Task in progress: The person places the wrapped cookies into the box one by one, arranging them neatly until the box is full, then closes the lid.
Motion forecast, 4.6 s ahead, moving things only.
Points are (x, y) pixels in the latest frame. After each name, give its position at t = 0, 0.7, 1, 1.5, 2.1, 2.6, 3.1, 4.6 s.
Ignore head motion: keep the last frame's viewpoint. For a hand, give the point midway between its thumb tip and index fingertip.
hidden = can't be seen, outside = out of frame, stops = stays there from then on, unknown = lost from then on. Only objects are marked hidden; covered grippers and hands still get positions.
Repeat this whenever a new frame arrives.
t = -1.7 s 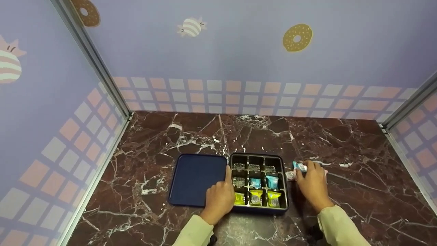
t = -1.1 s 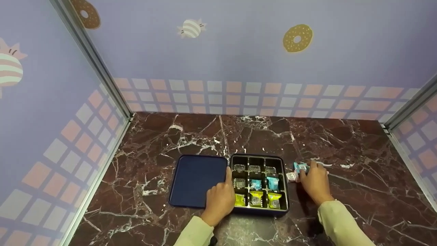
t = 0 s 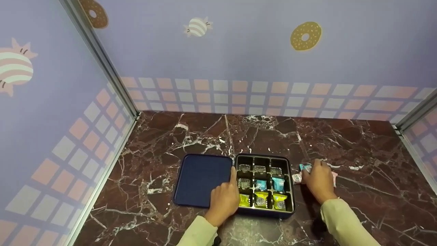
blue wrapped cookie: (306, 168) (306, 168) (306, 168) (307, 167) (307, 167) (304, 168) (300, 168) (274, 169)
right hand: (306, 164) (304, 165) (306, 164) (306, 163) (304, 163) (300, 164) (297, 164) (270, 166)

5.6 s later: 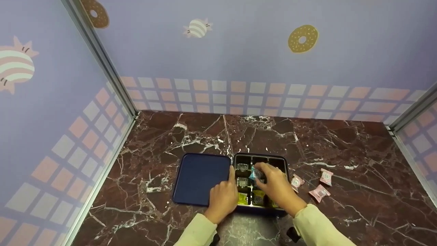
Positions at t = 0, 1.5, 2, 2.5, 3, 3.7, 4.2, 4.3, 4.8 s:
blue wrapped cookie: (255, 174) (242, 177) stops
right hand: (252, 170) (239, 174) (237, 174) (242, 173) (250, 170) (261, 167) (271, 165) (273, 165) (283, 164)

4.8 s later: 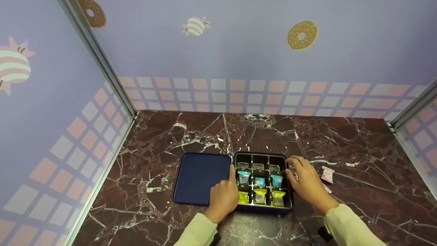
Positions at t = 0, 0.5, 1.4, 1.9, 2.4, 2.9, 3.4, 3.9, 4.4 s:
pink wrapped cookie: (297, 180) (297, 180) (297, 179) (298, 179) (299, 177) (300, 173) (299, 169) (298, 168) (294, 166)
right hand: (283, 162) (293, 166) (293, 176) (292, 177) (294, 173) (295, 169) (294, 166) (293, 164) (289, 162)

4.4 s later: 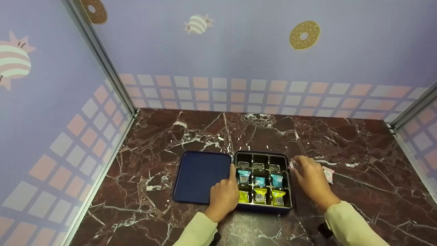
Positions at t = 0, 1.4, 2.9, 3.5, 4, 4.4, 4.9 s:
pink wrapped cookie: (294, 165) (280, 163) (275, 166) stops
right hand: (290, 162) (273, 161) (284, 162) (299, 166) (313, 178) (314, 184) (315, 186)

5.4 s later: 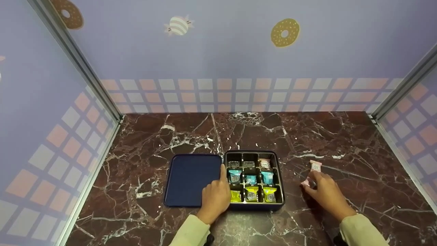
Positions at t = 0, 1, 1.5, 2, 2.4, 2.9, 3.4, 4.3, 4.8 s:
pink wrapped cookie: (309, 181) (300, 175) (295, 169) (287, 164) (277, 161) (268, 160) (262, 161) (252, 160) (249, 163)
right hand: (304, 179) (296, 172) (291, 166) (282, 162) (273, 159) (262, 159) (255, 158) (245, 160) (244, 158)

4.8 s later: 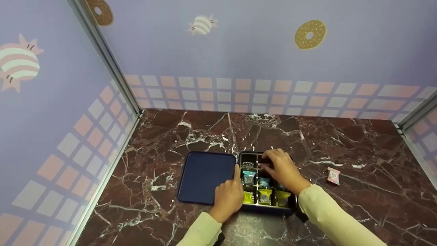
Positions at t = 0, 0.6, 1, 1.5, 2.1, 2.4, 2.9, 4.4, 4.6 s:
right hand: (259, 159) (268, 159) (278, 160) (293, 164) (311, 166) (319, 171) (328, 174) stops

